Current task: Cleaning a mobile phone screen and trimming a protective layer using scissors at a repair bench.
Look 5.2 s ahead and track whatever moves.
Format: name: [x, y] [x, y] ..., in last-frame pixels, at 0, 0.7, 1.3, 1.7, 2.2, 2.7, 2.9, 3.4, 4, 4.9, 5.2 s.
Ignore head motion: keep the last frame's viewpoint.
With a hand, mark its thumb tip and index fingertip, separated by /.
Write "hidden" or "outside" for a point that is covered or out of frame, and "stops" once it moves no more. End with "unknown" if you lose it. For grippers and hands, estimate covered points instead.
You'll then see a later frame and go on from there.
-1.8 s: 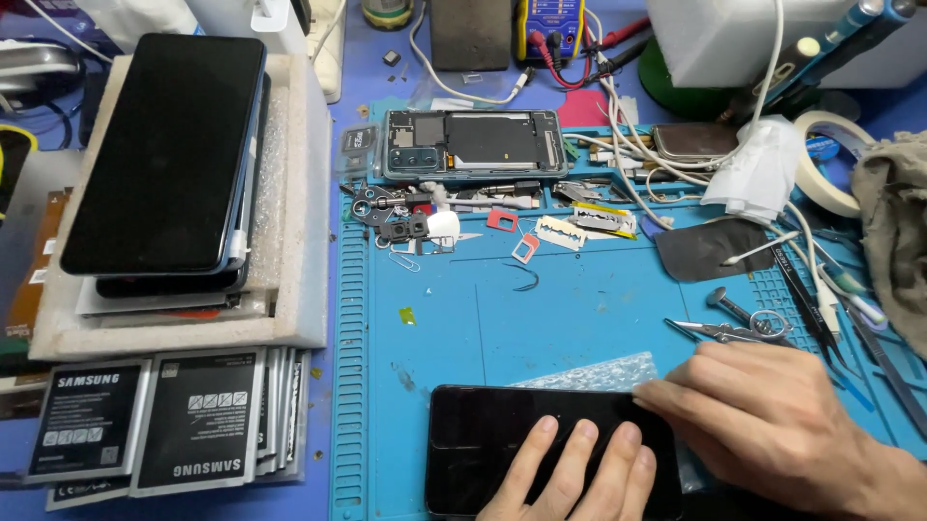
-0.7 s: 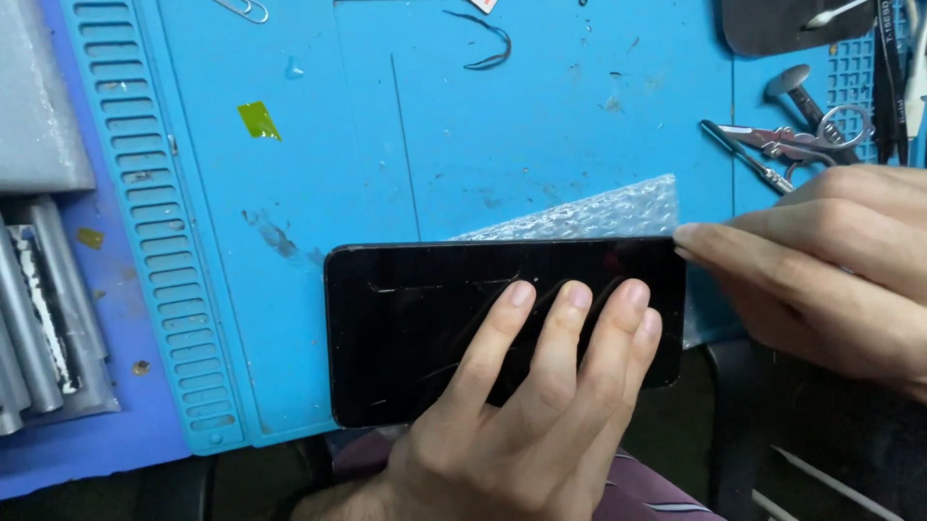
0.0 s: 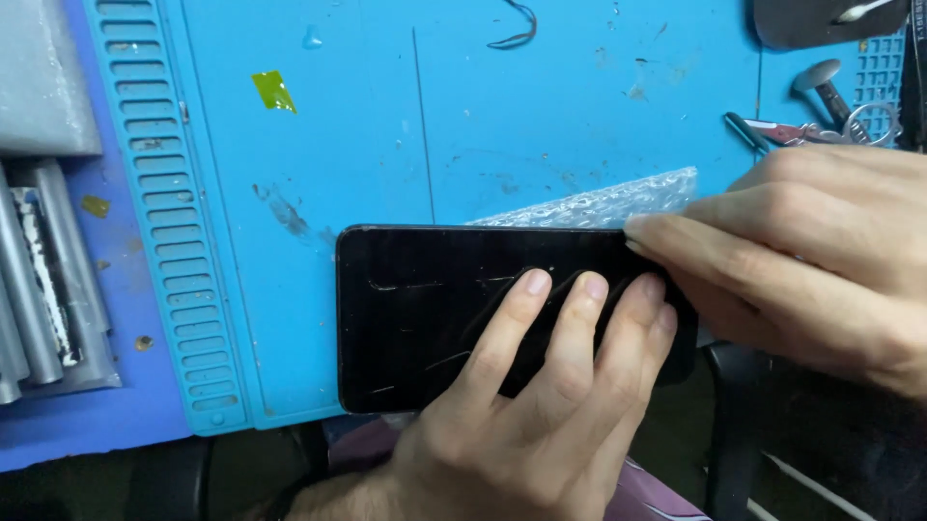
left hand: [659, 349]/[671, 297] [675, 344]/[680, 311] [668, 342]/[675, 307] [667, 338]/[669, 299] [668, 340]/[672, 304] [658, 355]/[667, 304] [658, 351]/[667, 295] [669, 328]/[660, 303] [625, 372]/[657, 300] [624, 333]/[627, 362] [623, 323]/[626, 366]
right hand: [661, 275]/[630, 222] [758, 272]/[735, 207] [752, 253]/[697, 219] [723, 281]/[665, 223] [740, 252]/[697, 220] [731, 259]/[688, 217] [697, 274]/[651, 218] [679, 264]/[659, 221] [664, 235]/[641, 207] [654, 234]/[631, 207] [654, 234]/[625, 208]

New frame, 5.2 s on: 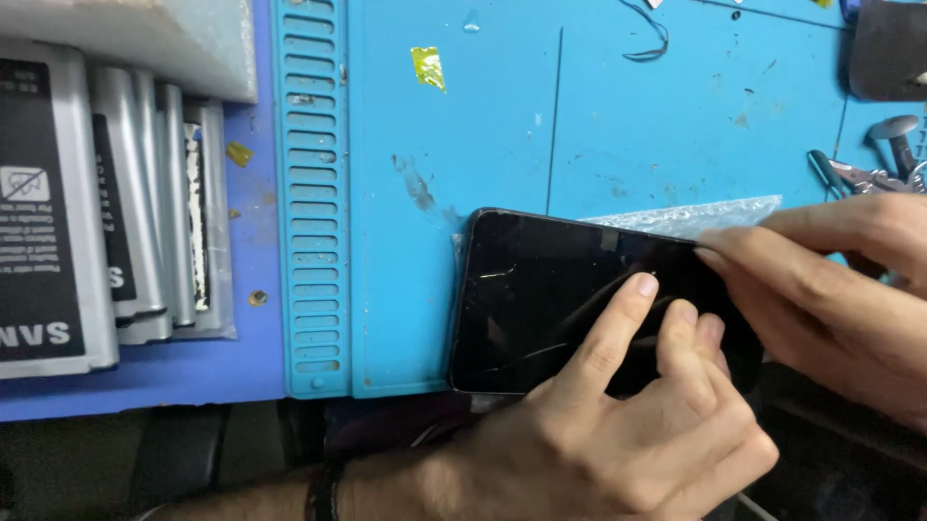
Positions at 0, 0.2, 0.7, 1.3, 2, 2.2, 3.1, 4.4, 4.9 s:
small thin blade tool: hidden hidden hidden hidden hidden hidden [858, 219] [747, 382] [757, 282]
left hand: [712, 335]/[709, 375] [719, 370]/[710, 371] [735, 412]/[712, 385] [733, 417]/[718, 387] [726, 329]/[716, 376] [732, 405]/[713, 393] [714, 357]/[698, 385] [726, 377]/[697, 400] [712, 384]/[716, 384]
right hand: [729, 257]/[710, 229] [714, 260]/[704, 233] [670, 262]/[660, 226] [675, 255]/[673, 231] [704, 265]/[701, 239] [666, 253]/[654, 229] [867, 225]/[812, 206] [771, 384]/[767, 383] [775, 263]/[783, 292]

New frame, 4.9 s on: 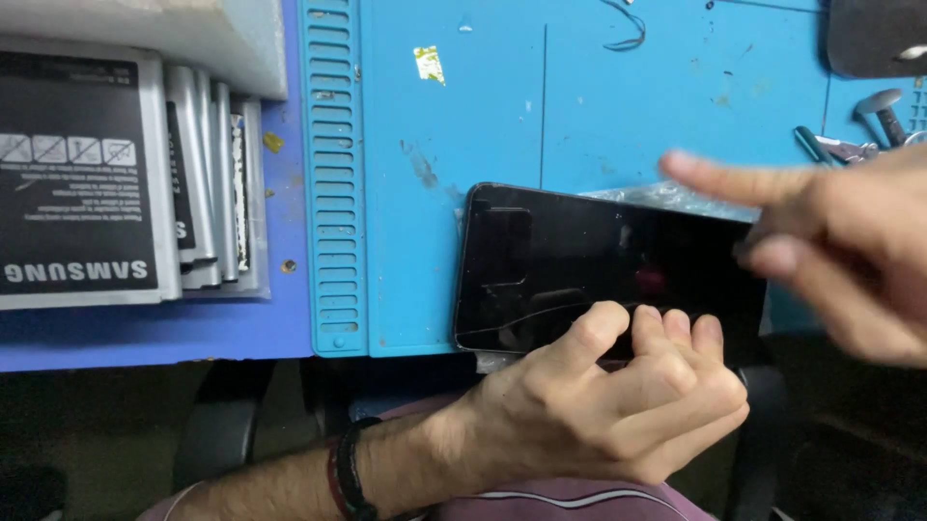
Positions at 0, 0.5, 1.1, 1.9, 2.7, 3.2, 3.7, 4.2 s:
small thin blade tool: [744, 249] [790, 162] [724, 226] [681, 223] hidden hidden hidden hidden
left hand: [696, 335]/[703, 338] [708, 325]/[696, 339] [729, 302]/[711, 327] [717, 312]/[706, 316] [714, 294]/[694, 295] [722, 281]/[697, 293] [703, 283]/[681, 287] [697, 286]/[687, 299]
right hand: [758, 229]/[770, 257] [812, 151]/[787, 168] [731, 252]/[730, 204] [699, 223]/[686, 202] [738, 270]/[710, 224] [709, 248]/[696, 215] [731, 265]/[703, 214] [689, 241]/[671, 201]

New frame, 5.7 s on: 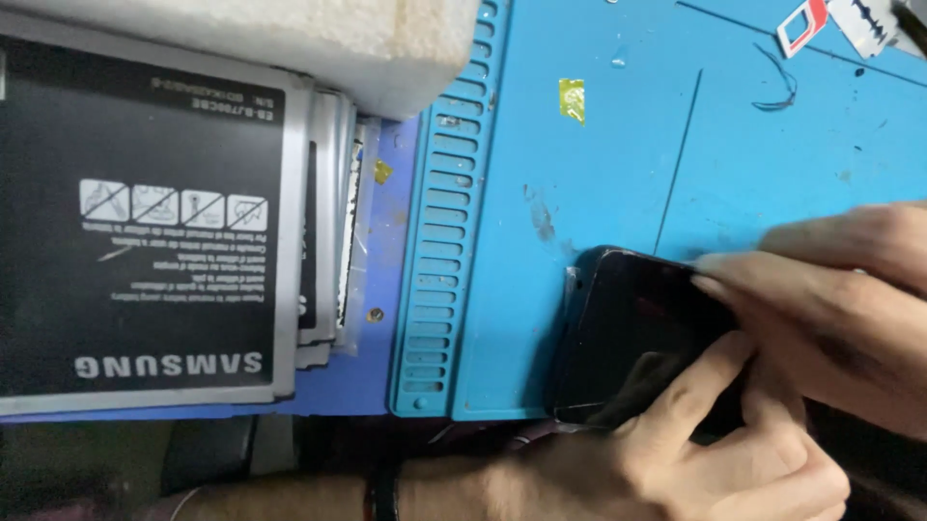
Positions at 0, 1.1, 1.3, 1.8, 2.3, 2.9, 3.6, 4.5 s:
black smartphone with cracked screen: [698, 355] [689, 355] [684, 358] [703, 353] [670, 349] [666, 350] [665, 351] [683, 380]
left hand: [812, 449]/[782, 434] [807, 453]/[790, 450] [805, 441]/[789, 431] [830, 470]/[796, 450] [818, 462]/[785, 445] [811, 459]/[779, 439] [818, 459]/[784, 450] [785, 442]/[840, 400]
right hand: [724, 307]/[714, 256] [713, 294]/[697, 263] [723, 295]/[712, 253] [737, 304]/[725, 255] [686, 269]/[678, 252] [734, 307]/[718, 259] [710, 300]/[702, 258] [809, 323]/[795, 321]

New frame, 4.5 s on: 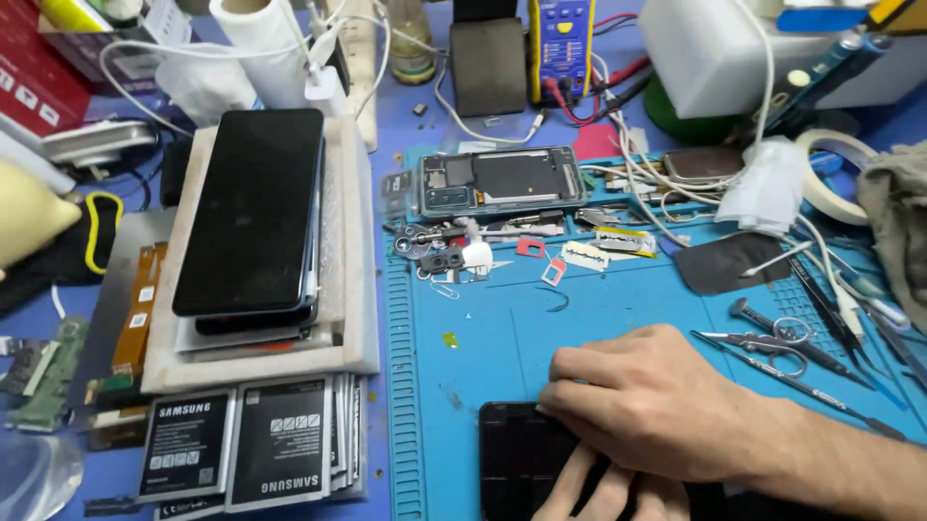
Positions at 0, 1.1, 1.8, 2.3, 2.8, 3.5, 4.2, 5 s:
black smartphone with cracked screen: [587, 466] [690, 432] [618, 415] [592, 427] [585, 424] [576, 432] [572, 433] [583, 421]
left hand: [673, 496]/[690, 452] [694, 486]/[599, 337] [614, 476]/[527, 368] [604, 511]/[519, 374] [605, 504]/[511, 379] [597, 485]/[505, 381] [594, 476]/[502, 383] [607, 506]/[511, 361]
right hand: [548, 397]/[561, 399] [660, 369]/[662, 364] [635, 380]/[627, 365] [604, 396]/[591, 371] [608, 385]/[596, 367] [595, 379]/[582, 369] [569, 387]/[558, 369] [684, 360]/[666, 340]

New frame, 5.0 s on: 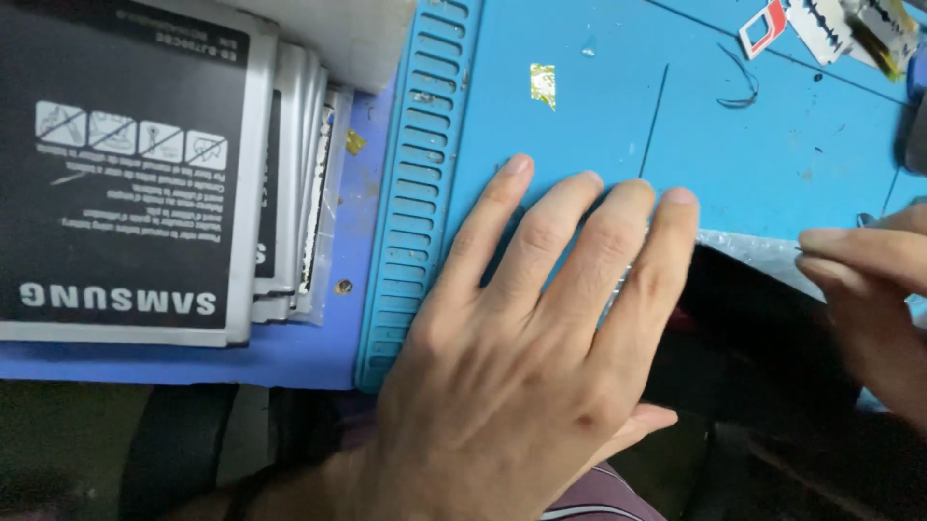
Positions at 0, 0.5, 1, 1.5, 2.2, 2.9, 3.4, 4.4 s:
black smartphone with cracked screen: [731, 330] [719, 347] [728, 348] [728, 350] [725, 357] [751, 363] [850, 408] [863, 422]
left hand: [660, 417]/[680, 197] [663, 416]/[670, 217] [670, 407]/[666, 228] [667, 404]/[670, 227] [663, 419]/[674, 220] [663, 441]/[691, 233] [721, 235]/[762, 237] [841, 488]/[722, 240]
right hand: [818, 267]/[803, 231] [705, 258]/[704, 237] [730, 279]/[730, 256] [711, 261]/[708, 241] [711, 271]/[703, 243] [748, 302]/[741, 258] [858, 300]/[814, 256] [839, 287]/[801, 252]

